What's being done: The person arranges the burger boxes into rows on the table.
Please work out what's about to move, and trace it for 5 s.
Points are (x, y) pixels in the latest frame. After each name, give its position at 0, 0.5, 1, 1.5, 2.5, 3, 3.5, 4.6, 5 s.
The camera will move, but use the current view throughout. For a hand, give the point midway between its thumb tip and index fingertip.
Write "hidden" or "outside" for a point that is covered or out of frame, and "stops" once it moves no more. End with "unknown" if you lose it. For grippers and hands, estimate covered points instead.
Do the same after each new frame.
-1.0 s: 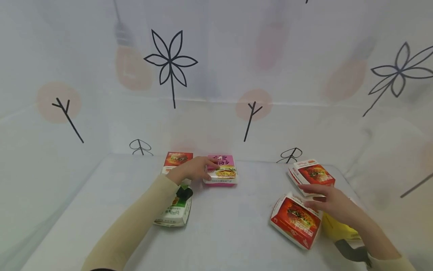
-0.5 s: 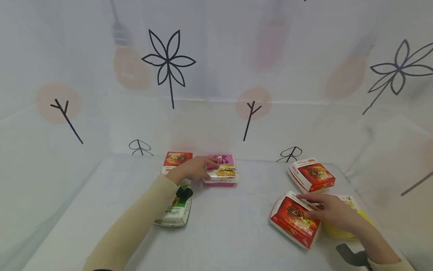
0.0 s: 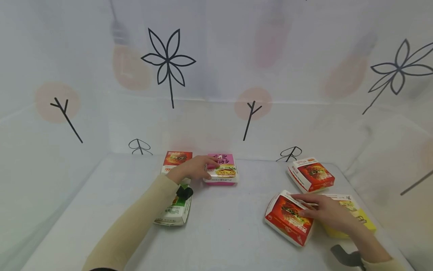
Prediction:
red and white burger box: (292, 218) (270, 215) (246, 213) (229, 212) (219, 211) stops
left hand: (221, 173) (221, 173) (222, 173) (222, 173) (222, 172) (219, 169) (210, 180) (221, 205) (224, 203)
right hand: (301, 206) (280, 203) (256, 200) (238, 199) (227, 197) (234, 195) (242, 196) (239, 201) (237, 201)

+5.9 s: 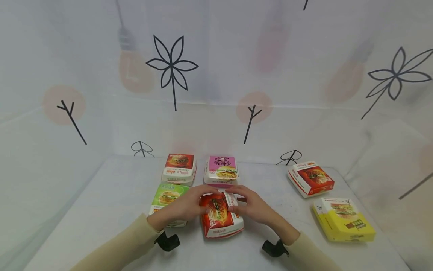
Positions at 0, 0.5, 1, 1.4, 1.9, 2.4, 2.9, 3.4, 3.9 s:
left hand: (222, 203) (219, 200) (222, 209) (221, 208) (217, 207) (217, 203) (223, 210) stops
right hand: (232, 200) (233, 203) (235, 203) (232, 204) (232, 208) (236, 216) stops

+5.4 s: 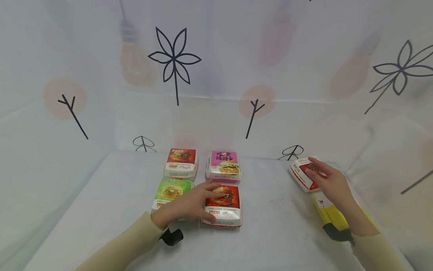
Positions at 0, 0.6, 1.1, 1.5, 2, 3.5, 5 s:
red and white burger box: (311, 175) (311, 175) (312, 174) (308, 174) (296, 174) (269, 171) (268, 171)
right hand: (315, 164) (332, 159) (328, 166) (324, 170) (310, 171) (282, 167) (286, 168)

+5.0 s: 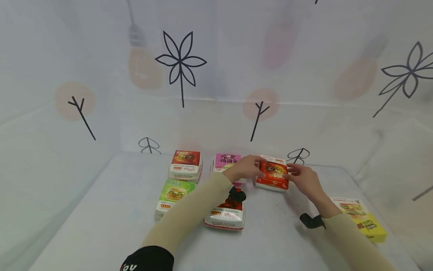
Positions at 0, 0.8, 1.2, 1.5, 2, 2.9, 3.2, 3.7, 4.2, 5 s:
right hand: (291, 171) (290, 170) (292, 171) (287, 172) (286, 173) (290, 178) (291, 179) (292, 180) (290, 178) (297, 177)

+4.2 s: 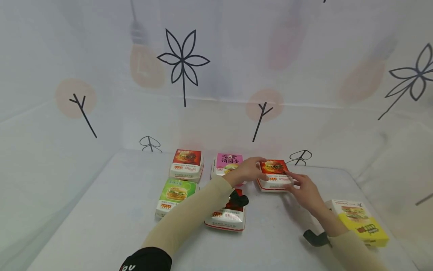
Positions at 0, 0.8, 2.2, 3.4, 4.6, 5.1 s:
yellow and white burger box: (357, 222) (357, 222) (351, 222) (296, 218) (287, 217) (287, 217)
left hand: (275, 170) (276, 172) (277, 174) (277, 174) (284, 177) (282, 195)
right hand: (292, 180) (299, 179) (372, 218) (313, 211) (307, 204) (307, 199)

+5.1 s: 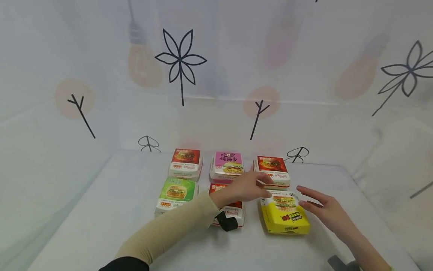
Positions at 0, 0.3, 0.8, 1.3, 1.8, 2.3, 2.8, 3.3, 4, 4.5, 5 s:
left hand: (280, 191) (280, 200) (282, 204) (281, 207) (280, 204) (280, 203) (282, 204) (283, 201) (275, 202) (278, 207) (277, 206)
right hand: (304, 195) (299, 197) (296, 202) (299, 205) (300, 204) (300, 207) (297, 199) (292, 204) stops

